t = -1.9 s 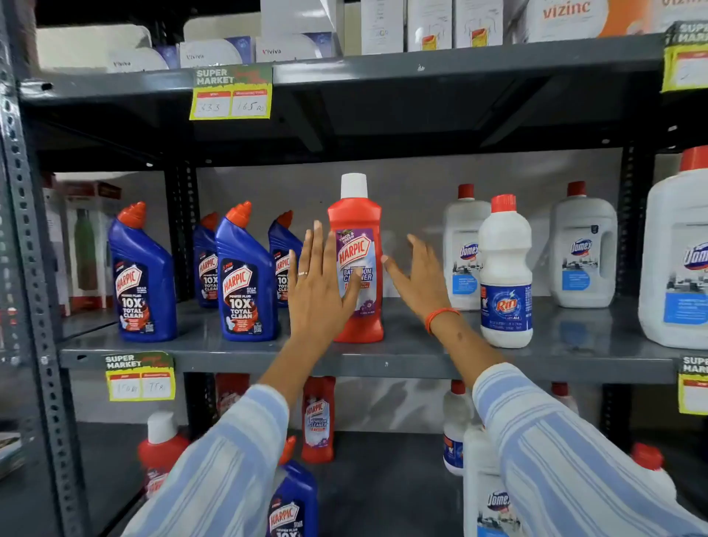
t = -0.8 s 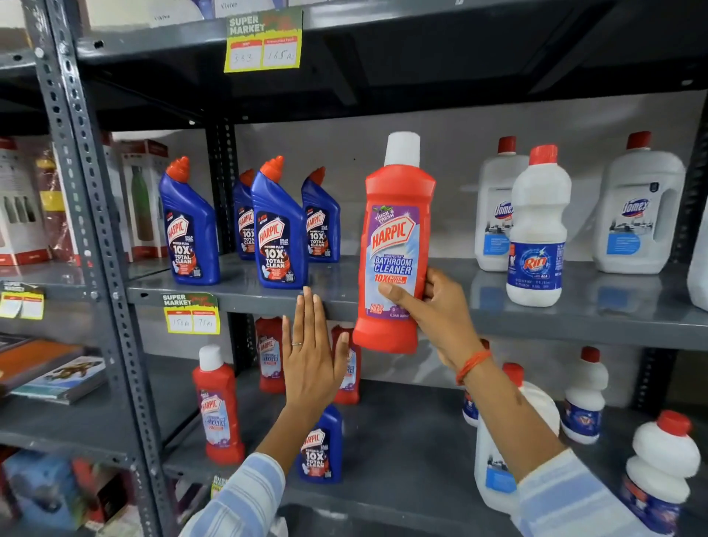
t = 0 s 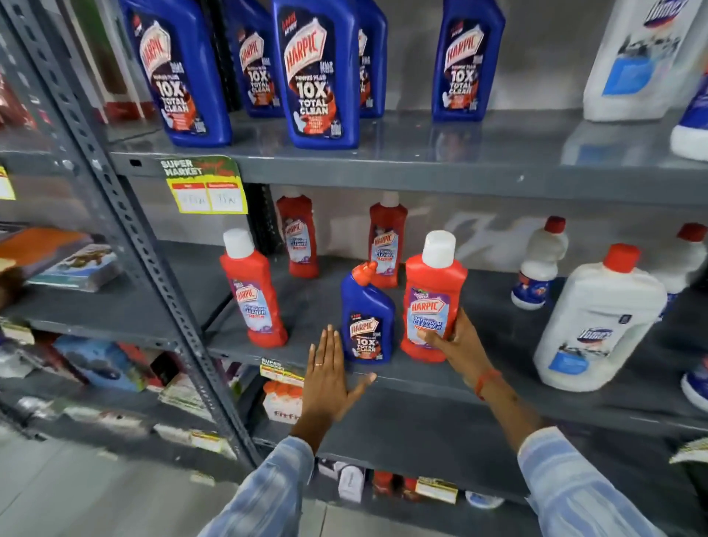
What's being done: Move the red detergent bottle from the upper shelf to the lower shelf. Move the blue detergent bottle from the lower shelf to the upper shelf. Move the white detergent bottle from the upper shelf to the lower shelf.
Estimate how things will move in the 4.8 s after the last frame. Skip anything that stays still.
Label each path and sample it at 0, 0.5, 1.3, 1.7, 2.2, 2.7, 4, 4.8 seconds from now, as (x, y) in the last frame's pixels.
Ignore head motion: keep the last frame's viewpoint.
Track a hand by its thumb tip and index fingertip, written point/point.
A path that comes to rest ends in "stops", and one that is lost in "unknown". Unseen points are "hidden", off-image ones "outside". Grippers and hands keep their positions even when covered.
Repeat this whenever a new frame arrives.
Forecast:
blue Harpic bottle with angled orange cap: (366, 317) (366, 317) (364, 325) (390, 293) (525, 11) (493, 39) (491, 52) (491, 52)
left hand: (371, 369)/(335, 339) (367, 373)/(337, 349) (352, 387)/(338, 337) (334, 311)/(339, 284) (420, 199)/(385, 110) (444, 191)/(399, 114) (359, 383)/(327, 341) (559, 271)/(545, 265)
right hand: (420, 337)/(432, 310) (424, 333)/(451, 316) (362, 335)/(378, 300) (389, 310)/(408, 267) outside (511, 17)/outside (411, 354)/(435, 323) (568, 316)/(572, 292)

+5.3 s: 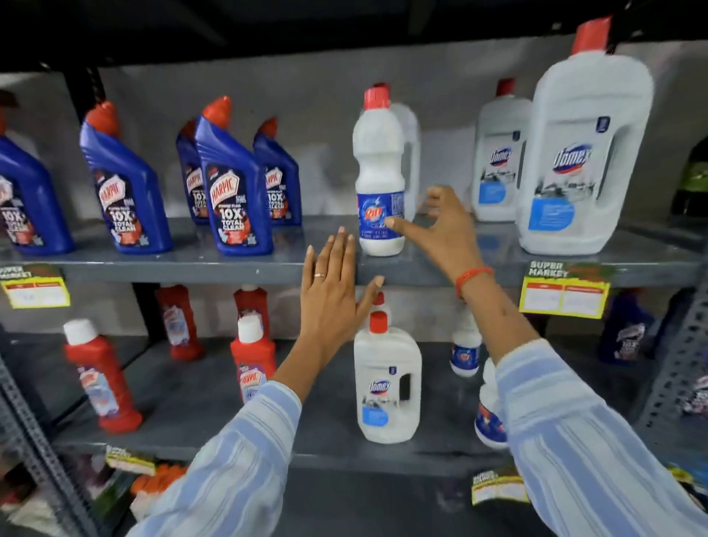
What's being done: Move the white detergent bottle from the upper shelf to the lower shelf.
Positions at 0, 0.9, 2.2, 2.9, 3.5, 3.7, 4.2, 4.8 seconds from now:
white Rin bottle with red cap and blue label: (379, 174) (433, 276) (442, 399) stops
large white Domex bottle with handle and red cap: (387, 380) (387, 380) (387, 380) (378, 384) (407, 180) (410, 164) (394, 162) (394, 159)
left hand: (378, 276)/(348, 238) (365, 342)/(328, 302) (366, 471)/(344, 447) (328, 396)/(314, 354) (348, 270)/(331, 239) (353, 271)/(334, 240) stops
right hand: (386, 222)/(421, 196) (406, 349)/(441, 314) (367, 422)/(404, 394) (346, 399)/(378, 377) (352, 186)/(407, 177) (364, 146)/(407, 144) (356, 148)/(391, 146) (360, 160)/(395, 156)

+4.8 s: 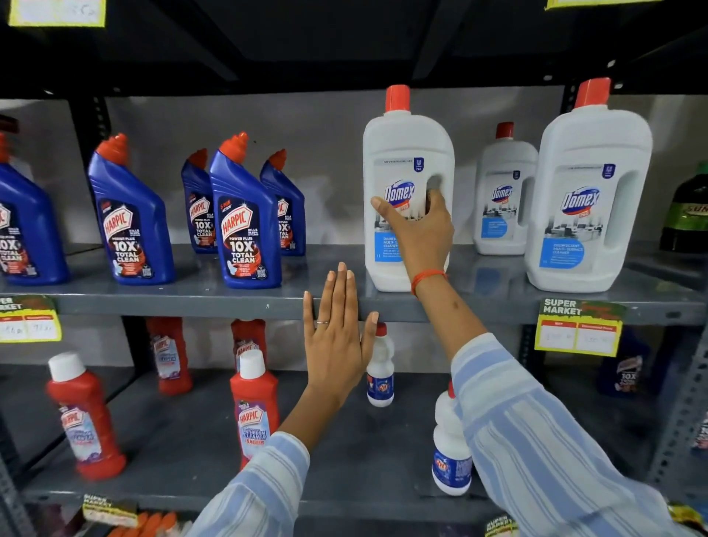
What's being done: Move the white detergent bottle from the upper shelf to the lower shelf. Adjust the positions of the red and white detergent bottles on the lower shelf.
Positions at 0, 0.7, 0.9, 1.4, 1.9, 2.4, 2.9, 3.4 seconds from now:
red Harpic bottle with white cap: (254, 411) (254, 411) (254, 411) (254, 411) (254, 411) (254, 411) (229, 414) (209, 414)
white Rin bottle with red cap and blue label: (451, 441) (454, 432) (454, 432) (389, 434) (383, 434) stops
large white Domex bottle with handle and red cap: (406, 195) (404, 238) stops
left hand: (371, 309)/(346, 272) (368, 495)/(330, 461) (358, 509)/(326, 486) (355, 511)/(328, 469) (346, 492)/(327, 467) (238, 464)/(231, 453) (181, 500)/(170, 464) (186, 501)/(172, 465)
right hand: (378, 198)/(410, 194) (426, 455)/(471, 429) (434, 477)/(467, 447) (376, 484)/(403, 454) (371, 475)/(408, 451) (251, 452)/(274, 434) (209, 469)/(241, 437) (190, 475)/(226, 438)

